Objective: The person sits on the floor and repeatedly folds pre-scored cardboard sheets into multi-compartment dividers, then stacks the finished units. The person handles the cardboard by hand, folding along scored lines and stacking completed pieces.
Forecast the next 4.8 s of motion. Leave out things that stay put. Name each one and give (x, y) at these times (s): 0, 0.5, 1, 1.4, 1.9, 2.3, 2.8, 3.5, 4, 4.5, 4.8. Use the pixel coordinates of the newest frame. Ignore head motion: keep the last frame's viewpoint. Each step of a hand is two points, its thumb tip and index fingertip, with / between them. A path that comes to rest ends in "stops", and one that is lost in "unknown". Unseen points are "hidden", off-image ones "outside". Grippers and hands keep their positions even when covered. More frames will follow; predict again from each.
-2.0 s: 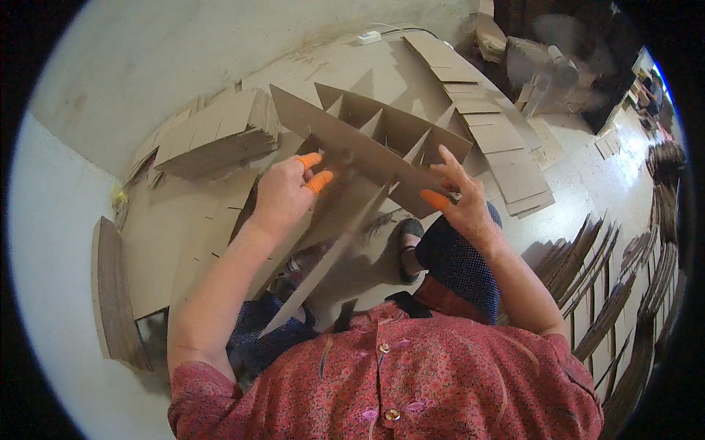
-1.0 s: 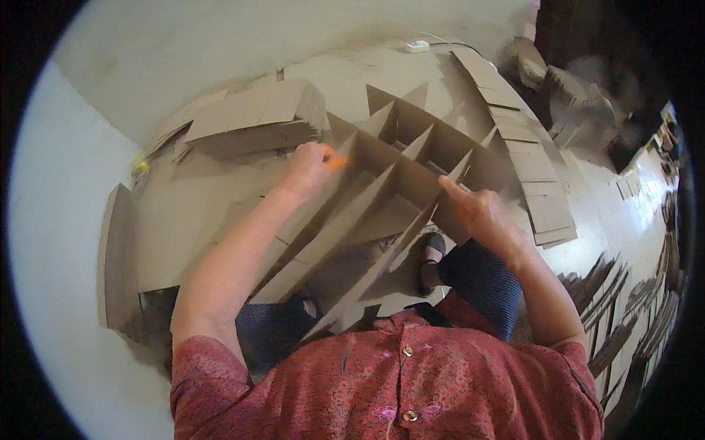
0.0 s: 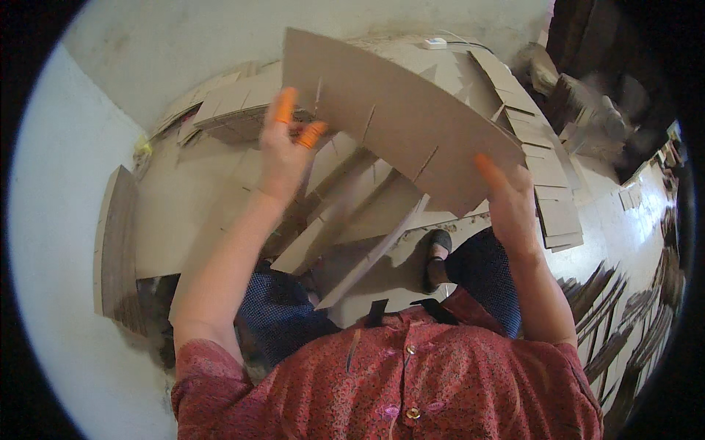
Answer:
cardboard divider grid: (358, 198) (358, 198) (358, 198) (408, 165) (410, 167) (410, 169) (412, 171) (412, 143) (408, 139) (408, 139) (419, 147)
short slotted cardboard strip: (402, 121) (391, 153) (384, 169) (385, 171) (393, 170) (395, 172) (389, 181) (409, 152) (407, 151) hidden hidden
short slotted cardboard strip: (242, 97) (242, 97) (242, 97) (242, 97) (242, 97) (242, 97) (242, 97) (259, 90) (251, 95) (377, 122) (370, 155)
left hand: (317, 123)/(295, 89) (303, 111)/(296, 100) (310, 137)/(300, 132) (324, 166)/(327, 142) (324, 174)/(328, 149) (326, 171)/(331, 159) (327, 174)/(331, 155) (296, 109)/(291, 83) (276, 94)/(275, 90) (298, 188)/(300, 169) (270, 185)/(272, 176)
right hand: (482, 163)/(471, 153) (465, 217)/(459, 208) (453, 224)/(451, 211) (457, 217)/(445, 178) (467, 222)/(452, 187) (473, 226)/(454, 198) (468, 227)/(450, 194) (469, 185)/(456, 156) (458, 172)/(462, 137) (473, 193)/(472, 175) (470, 229)/(467, 217)

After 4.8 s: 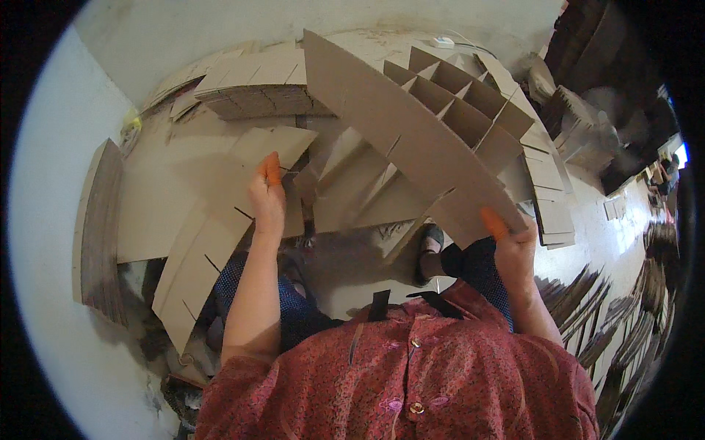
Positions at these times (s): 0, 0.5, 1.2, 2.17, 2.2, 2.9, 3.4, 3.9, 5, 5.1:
cardboard divider grid: (430, 137) (428, 136) (423, 145) (426, 148) (427, 147) (440, 153) (489, 145) (528, 138) (542, 144) (542, 144)
short slotted cardboard strip: (410, 134) (415, 143) (397, 171) (392, 180) (393, 181) (409, 194) hidden hidden hidden hidden
short slotted cardboard strip: (259, 70) (259, 70) (259, 70) (259, 70) (259, 70) (259, 70) (259, 70) (259, 70) (379, 163) (380, 160)
long slotted cardboard strip: (215, 236) (215, 236) (215, 236) (215, 236) (215, 236) (215, 236) (215, 236) (215, 236) (214, 210) (217, 204)
left hand: (274, 165)/(276, 156) (290, 164)/(300, 154) (294, 170)/(303, 159) (369, 217)/(362, 194) (371, 217)/(363, 195) (350, 194)/(342, 170) (416, 250)/(424, 227) (356, 178)/(356, 153) (254, 203)/(248, 193) (254, 194)/(250, 190)
right hand: (487, 217)/(483, 206) (494, 226)/(489, 219) (476, 220)/(473, 214) (440, 215)/(420, 177) (437, 218)/(418, 182) (463, 184)/(490, 162) (490, 179)/(488, 144) (530, 184)/(535, 164) (440, 207)/(433, 205) (445, 211)/(438, 204)

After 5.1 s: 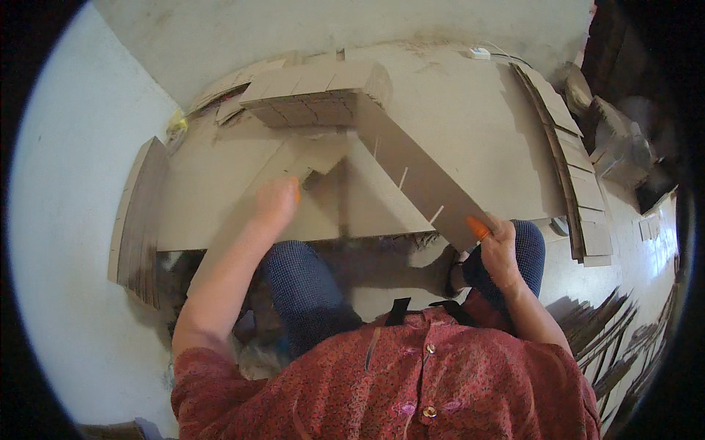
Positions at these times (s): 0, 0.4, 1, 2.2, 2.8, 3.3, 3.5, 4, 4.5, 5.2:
short slotted cardboard strip: (416, 170) (401, 141) (381, 162) (381, 183) (384, 158) (401, 180) (403, 184) (390, 185) (464, 153) hidden
long slotted cardboard strip: (259, 203) (303, 265) (361, 285) (388, 280) (385, 293) (402, 292) (403, 291) (399, 297) (425, 251) hidden
long slotted cardboard strip: hidden (267, 191) (267, 191) (257, 229) (326, 271) (357, 267) (355, 275) (361, 274) (405, 229) hidden
long slotted cardboard strip: hidden hidden hidden hidden (260, 209) (254, 211) (258, 216) (317, 252) (380, 208) hidden
short slotted cardboard strip: (311, 80) (311, 80) (311, 80) (311, 80) (311, 80) (311, 80) (311, 80) (311, 80) (308, 83) (478, 102)
left hand: (295, 196)/(291, 193) (342, 193)/(343, 188) (396, 243)/(385, 241) (276, 186)/(266, 192) (368, 216)/(357, 218) (293, 195)/(274, 185) (277, 195)/(271, 196) (354, 193)/(349, 195) (334, 113)/(321, 86) (446, 191)/(447, 150)
right hand: (473, 223)/(467, 216) (489, 230)/(480, 222) (465, 227)/(456, 214) (437, 217)/(423, 197) (450, 219)/(435, 196) (447, 212)/(428, 175) (447, 215)/(430, 184) (450, 231)/(428, 198) (500, 163)/(484, 140) (539, 170)/(529, 160)

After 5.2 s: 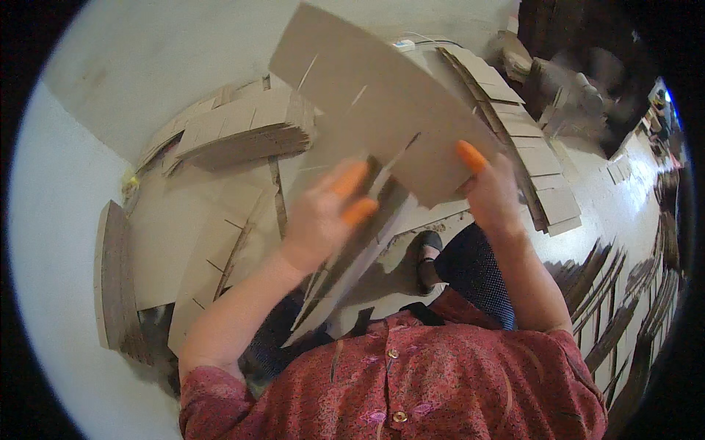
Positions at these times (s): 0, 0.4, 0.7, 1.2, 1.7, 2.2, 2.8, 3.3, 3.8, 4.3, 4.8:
cardboard divider grid: (369, 225) (369, 225) (369, 225) (369, 225) (369, 225) (404, 199) (407, 190) (404, 188) (387, 196) (368, 174) (365, 162)
short slotted cardboard strip: (386, 104) (413, 121) (406, 134) (405, 149) (406, 171) (395, 170) (406, 168) (406, 175) (391, 181) (382, 152) hidden
left hand: (369, 205)/(361, 165) (296, 233)/(294, 232) (284, 238)/(285, 234) (271, 233)/(272, 229) (268, 237)/(268, 232) (352, 210)/(337, 194) (362, 201)/(354, 203) (338, 167)/(317, 156) (329, 180)/(317, 182) (268, 133)/(254, 112) (252, 121)/(255, 114)
right hand: (468, 157)/(456, 149) (494, 183)/(488, 170) (490, 188)/(483, 176) (482, 200)/(479, 189) (478, 211)/(473, 202) (464, 208)/(461, 201) (469, 223)/(465, 217) (471, 223)/(475, 193) (464, 219)/(445, 188) (453, 174)/(436, 151) (440, 154)/(443, 127)

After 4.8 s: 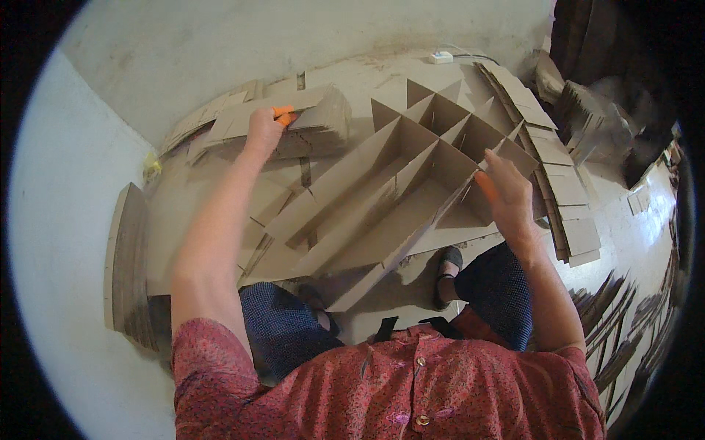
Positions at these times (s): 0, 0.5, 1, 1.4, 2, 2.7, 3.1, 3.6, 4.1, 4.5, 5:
cardboard divider grid: (408, 176) (381, 219) (381, 219) (421, 187) (427, 184) (430, 184) (432, 187) (424, 187) (421, 175) (417, 180) (417, 180)
short slotted cardboard strip: (270, 112) (414, 134) (406, 183) (407, 187) (415, 189) (418, 188) (421, 202) (412, 196) (410, 189) hidden hidden
short slotted cardboard strip: hidden (273, 123) (273, 123) (273, 123) (273, 123) (273, 123) (273, 123) (273, 123) (268, 118) (264, 115) (342, 220)
left hand: (289, 119)/(292, 111) (367, 153)/(358, 117) (339, 142)/(335, 133) (341, 164)/(324, 153) (415, 257)/(410, 247) (379, 229)/(381, 217) (372, 229)/(374, 216) (312, 156)/(300, 138) (303, 124)/(297, 118) (298, 121)/(303, 107) (286, 143)/(277, 124)
right hand: (481, 176)/(486, 149) (496, 176)/(488, 165) (481, 234)/(475, 223) (474, 226)/(471, 215) (482, 231)/(479, 223) (477, 229)/(462, 195) (484, 243)/(466, 206) (475, 233)/(458, 203) (469, 225)/(456, 196) (455, 214)/(462, 179) (460, 264)/(451, 252)

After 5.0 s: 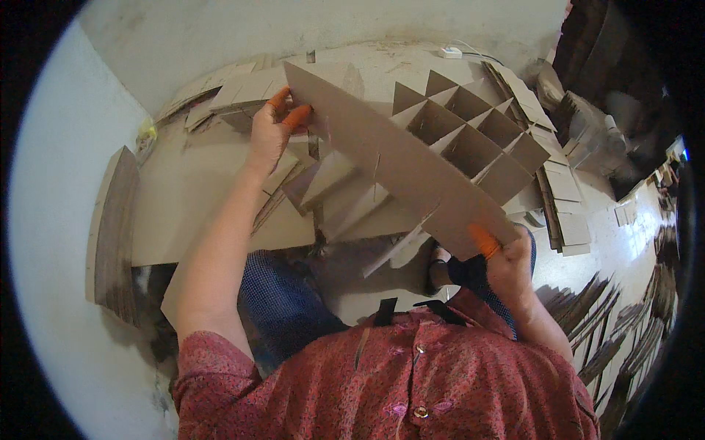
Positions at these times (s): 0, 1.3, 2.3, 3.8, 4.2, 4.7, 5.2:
cardboard divider grid: (435, 159) (423, 168) (421, 169) (551, 122) (547, 153) stops
short slotted cardboard strip: (397, 163) (373, 189) (378, 207) hidden hidden hidden hidden
short slotted cardboard strip: (251, 90) (251, 90) (251, 90) (251, 90) (251, 90) (303, 72) (369, 166)
left hand: (307, 106)/(297, 88) (339, 226)/(323, 203) (309, 190)/(306, 197) (396, 276)/(403, 268) (368, 208)/(371, 189) (302, 92)/(305, 89) (348, 232)/(344, 203)
right hand: (477, 234)/(468, 222) (451, 248)/(433, 204) (446, 259)/(427, 210) (542, 177)/(543, 161) (545, 206)/(547, 184) (465, 224)/(464, 199) (439, 216)/(434, 202)

